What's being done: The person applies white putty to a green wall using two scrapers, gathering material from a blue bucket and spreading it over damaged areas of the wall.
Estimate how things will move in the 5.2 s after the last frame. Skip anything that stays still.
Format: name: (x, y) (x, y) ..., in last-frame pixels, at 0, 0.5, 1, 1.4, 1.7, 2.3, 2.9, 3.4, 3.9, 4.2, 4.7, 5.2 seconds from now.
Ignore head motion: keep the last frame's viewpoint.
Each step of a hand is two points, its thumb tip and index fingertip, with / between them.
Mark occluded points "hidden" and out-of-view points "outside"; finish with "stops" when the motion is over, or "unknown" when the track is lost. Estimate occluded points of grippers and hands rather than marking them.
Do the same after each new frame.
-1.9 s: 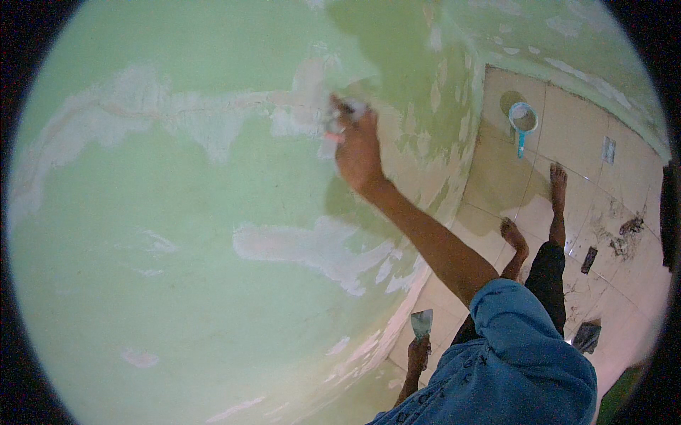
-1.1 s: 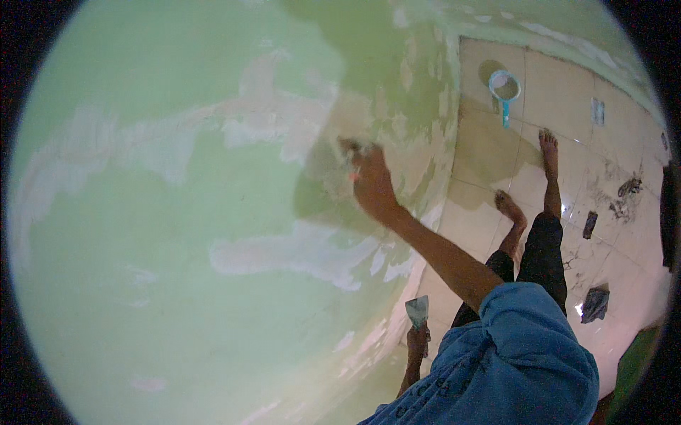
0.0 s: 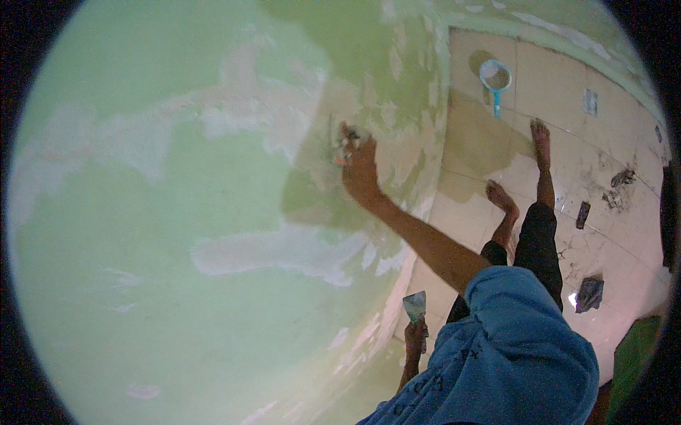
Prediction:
putty knife with teal handle: (415, 311) (416, 314) (419, 310) (411, 296) (355, 284) (332, 305) (308, 311) (344, 297) (320, 317) (327, 317) (372, 301) (381, 275)
rectangular scraper with red grip: (347, 143) (337, 149) (301, 159) (308, 199) (329, 231) (291, 216) (304, 223) (274, 296) (297, 238) (327, 301) (296, 270) hidden
left hand: (423, 320)/(425, 326) (425, 319)/(426, 326) (426, 316)/(430, 321) (416, 302)/(423, 302) (352, 301)/(363, 289) (324, 318)/(338, 297) (304, 321)/(316, 307) (342, 316)/(346, 293) (316, 330)/(327, 314) (326, 326)/(339, 311) (376, 311)/(381, 301) (384, 289)/(390, 279)
right hand: (347, 159)/(342, 132) (343, 163)/(336, 133) (301, 173)/(295, 148) (312, 207)/(311, 185) (329, 233)/(314, 206) (315, 222)/(293, 205) (334, 219)/(306, 228) (291, 290)/(268, 298) (288, 239)/(285, 218) (339, 294)/(323, 299) (303, 265)/(284, 260) (535, 109)/(534, 97)

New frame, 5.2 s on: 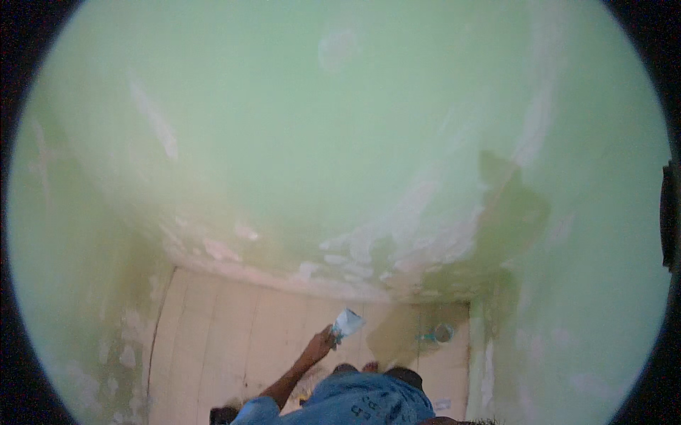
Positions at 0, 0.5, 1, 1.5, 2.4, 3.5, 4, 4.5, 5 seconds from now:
putty knife with teal handle: (344, 326) (361, 321) (353, 305) (420, 309) (442, 339) hidden (417, 345) (376, 351) (379, 349)
rectangular scraper with red grip: hidden hidden hidden hidden (450, 380) hidden (433, 389) (402, 414) (403, 413)
left hand: (335, 333)/(337, 333) (360, 336)/(356, 329) (365, 329)/(366, 324) (406, 334)/(407, 329) (463, 331)/(462, 329) (470, 351)/(469, 349) (408, 367)/(407, 365) (369, 366)/(368, 364) (372, 361)/(371, 362)
right hand: (468, 390)/(472, 388) (444, 401)/(448, 401) (448, 386)/(450, 384) (464, 371)/(461, 367) (468, 379)/(466, 377) (469, 388)/(466, 387) (439, 403)/(432, 405) (405, 419)/(402, 417) (404, 419)/(402, 417)

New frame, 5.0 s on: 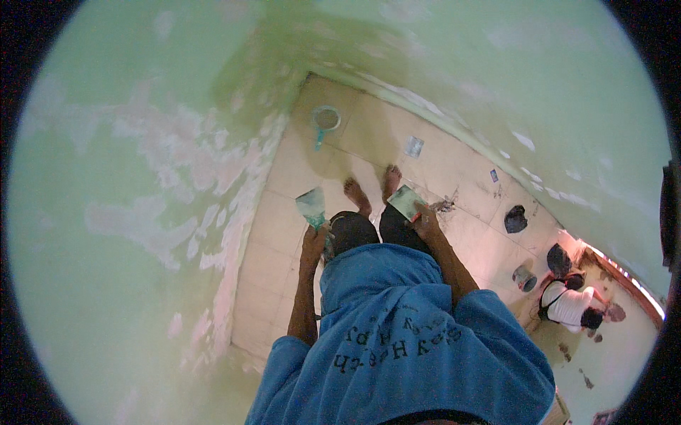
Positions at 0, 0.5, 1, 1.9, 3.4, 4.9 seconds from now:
putty knife with teal handle: (313, 211) (319, 218) (328, 217) (303, 219) (322, 201) (320, 139)
rectangular scraper with red grip: (406, 202) (408, 197) (409, 188) (380, 204) (350, 192) (335, 142)
left hand: (323, 226)/(326, 225) (333, 236)/(332, 232) (340, 236)/(335, 232) (308, 234)/(309, 232) (324, 217)/(329, 218) (336, 157)/(323, 154)
right hand: (414, 206)/(411, 204) (411, 208)/(414, 207) (419, 195)/(416, 194) (386, 216)/(386, 214) (360, 205)/(353, 207) (409, 146)/(421, 141)

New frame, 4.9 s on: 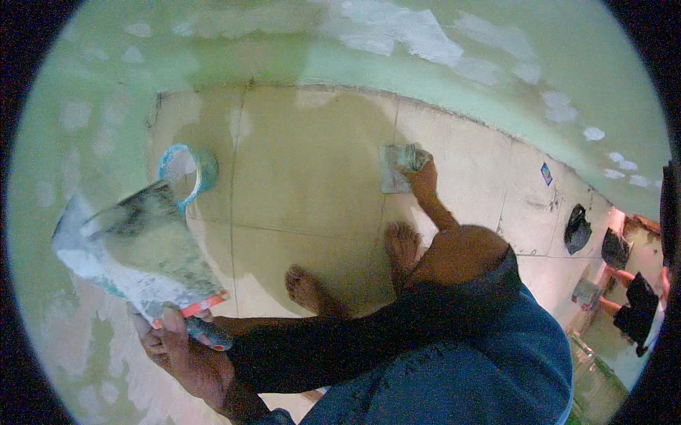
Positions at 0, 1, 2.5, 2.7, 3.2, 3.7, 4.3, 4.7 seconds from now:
putty knife with teal handle: (101, 266) (51, 282) (56, 218) (66, 169) (75, 178) (109, 218) (163, 209) (181, 192)
rectangular scraper with red grip: (160, 250) (103, 275) (99, 217) (115, 179) (127, 188) (159, 222) (215, 217) (226, 207)
flat gray scraper blade: (396, 168) (462, 127) (487, 293) (508, 256) (464, 312) (447, 295) (471, 195) (477, 209)
left hand: (166, 311)/(143, 300) (122, 328)/(100, 317) (104, 271)/(100, 265) (119, 229)/(114, 227) (126, 237)/(118, 229) (152, 261)/(135, 247) (199, 261)/(183, 243) (208, 243)/(194, 224)
right hand: (397, 169)/(418, 150) (470, 143)/(462, 134) (490, 298)/(486, 288) (505, 267)/(503, 256) (461, 322)/(454, 312) (456, 294)/(448, 290) (480, 200)/(473, 193) (471, 218)/(476, 207)

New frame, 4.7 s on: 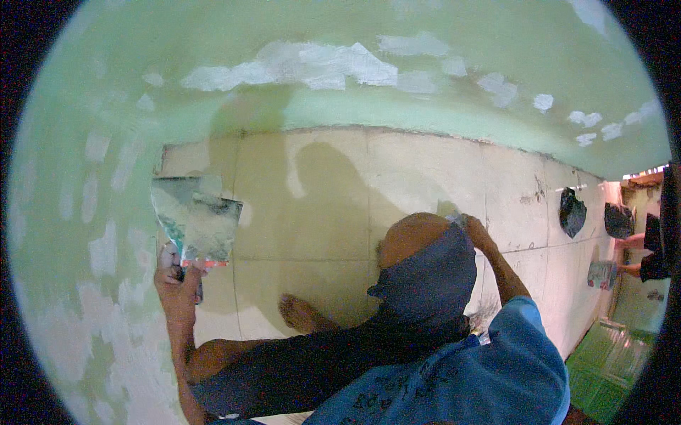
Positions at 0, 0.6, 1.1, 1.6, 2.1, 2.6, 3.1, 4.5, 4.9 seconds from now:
putty knife with teal handle: (176, 218) (292, 214) (187, 266) (204, 261) (230, 274) (210, 268) (234, 282) (195, 217) (221, 207)
rectangular scraper with red grip: (211, 231) (328, 197) (372, 202) (364, 200) (298, 164) (251, 213) (262, 202) (280, 184) (281, 184)
small blue bucket with long handle: (187, 219) (187, 219) (187, 219) (185, 219) (256, 227) (252, 226) (266, 223) (269, 211) (274, 212)
flat gray scraper blade: (455, 220) hidden hidden hidden (286, 253) stops
left hand: (197, 259)/(186, 245) (319, 230)/(304, 227) (200, 277)/(192, 270) (215, 281)/(209, 270) (234, 292)/(226, 272) (226, 289)/(220, 282) (242, 297)/(244, 290) (207, 230)/(211, 224) (239, 224)/(237, 225)
right hand: (453, 230)/(457, 219) (339, 220)/(338, 211) (380, 218)/(380, 214) (375, 211)/(371, 212) (308, 175)/(310, 168) (255, 220)/(262, 204) (266, 204)/(277, 194) (285, 164)/(282, 169) (291, 170)/(293, 172)

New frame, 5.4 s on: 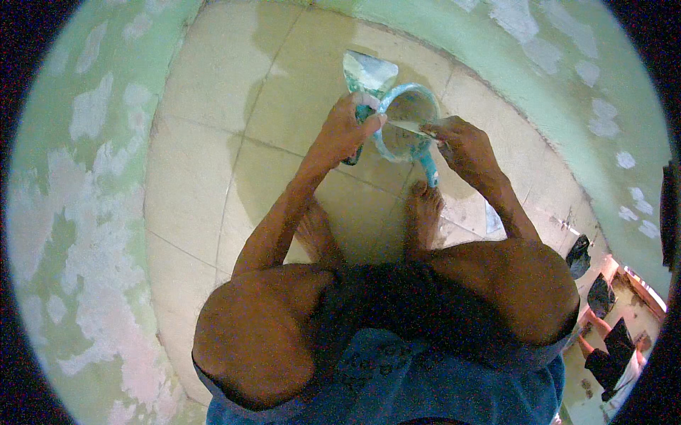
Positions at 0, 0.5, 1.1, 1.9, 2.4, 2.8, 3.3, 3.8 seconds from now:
putty knife with teal handle: (366, 83) (363, 82) (363, 86) (363, 82) (369, 81) (362, 83) (358, 82) (258, 58)
rectangular scraper with red grip: (417, 129) (401, 123) (402, 126) (396, 126) (401, 118) (397, 129) (402, 126) (428, 98)
small blue bucket with long handle: (406, 122) (402, 126) (403, 130) (404, 125) (409, 125) (400, 129) (403, 118) (341, 87)
left hand: (382, 119)/(371, 108) (380, 125)/(369, 110) (377, 127)/(369, 111) (378, 128)/(370, 111) (385, 129)/(376, 112) (375, 134)/(368, 115) (374, 118)/(367, 107) (267, 85)/(258, 62)
right hand: (440, 140)/(429, 127) (417, 132)/(405, 117) (405, 142)/(399, 125) (399, 144)/(396, 130) (406, 132)/(398, 116) (396, 137)/(397, 127) (415, 130)/(416, 135) (440, 128)/(438, 117)

